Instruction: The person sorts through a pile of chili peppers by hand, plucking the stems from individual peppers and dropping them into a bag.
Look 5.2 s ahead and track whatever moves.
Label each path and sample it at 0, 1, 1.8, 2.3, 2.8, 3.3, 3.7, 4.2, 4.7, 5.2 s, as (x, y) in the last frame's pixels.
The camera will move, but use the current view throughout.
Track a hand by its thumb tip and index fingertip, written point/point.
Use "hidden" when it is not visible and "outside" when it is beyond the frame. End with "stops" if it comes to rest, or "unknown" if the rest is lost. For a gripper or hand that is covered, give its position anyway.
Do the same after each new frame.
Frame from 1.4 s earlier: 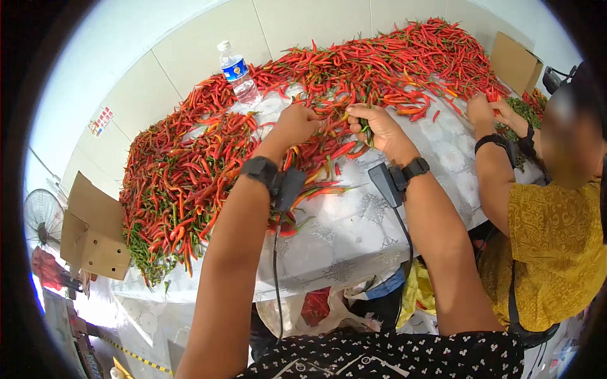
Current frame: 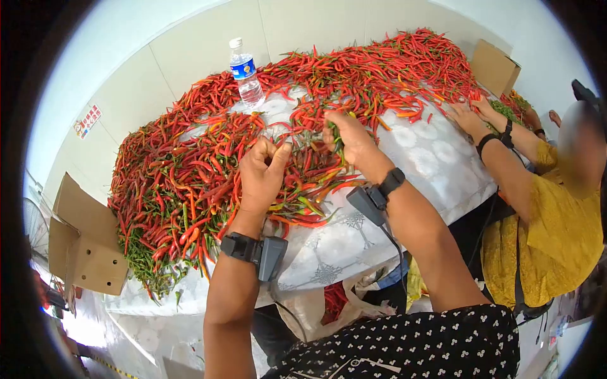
bunch of green chili peppers: (336, 136) (253, 161) (236, 159) hidden hidden hidden hidden hidden hidden hidden
small chili pepper with stem: hidden hidden hidden hidden hidden (322, 145) (257, 165) hidden hidden hidden
left hand: (284, 147)/(272, 161) (237, 142)/(253, 139) (216, 138)/(227, 146) unknown
right hand: (322, 118)/(321, 127) (240, 126)/(248, 120) (303, 176)/(302, 168) (308, 167)/(307, 160) (340, 149)/(331, 144) (334, 150)/(331, 144) (266, 176)/(267, 167) (380, 140)/(385, 140) (379, 139)/(385, 133) (336, 123)/(333, 128)

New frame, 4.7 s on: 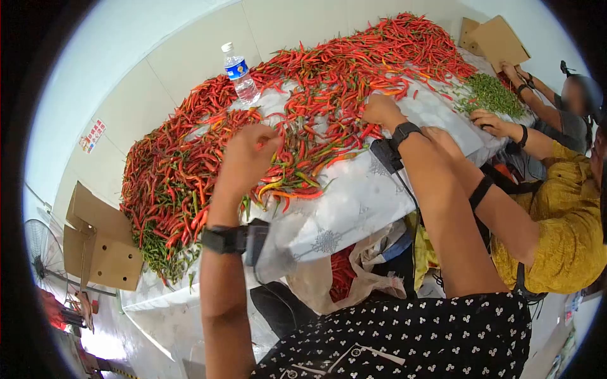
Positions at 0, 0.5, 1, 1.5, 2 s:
bunch of red chili peppers: hidden (318, 101) (311, 105) (311, 114) (312, 113)
left hand: (273, 141)/(269, 135) (306, 118)/(309, 120) (314, 122)/(311, 117) (288, 109)/(299, 105) (291, 110)/(295, 114)
right hand: (366, 116)/(372, 111) (323, 104)/(321, 108) (312, 105)/(304, 101) (302, 113)/(303, 112) (303, 121)/(307, 123)

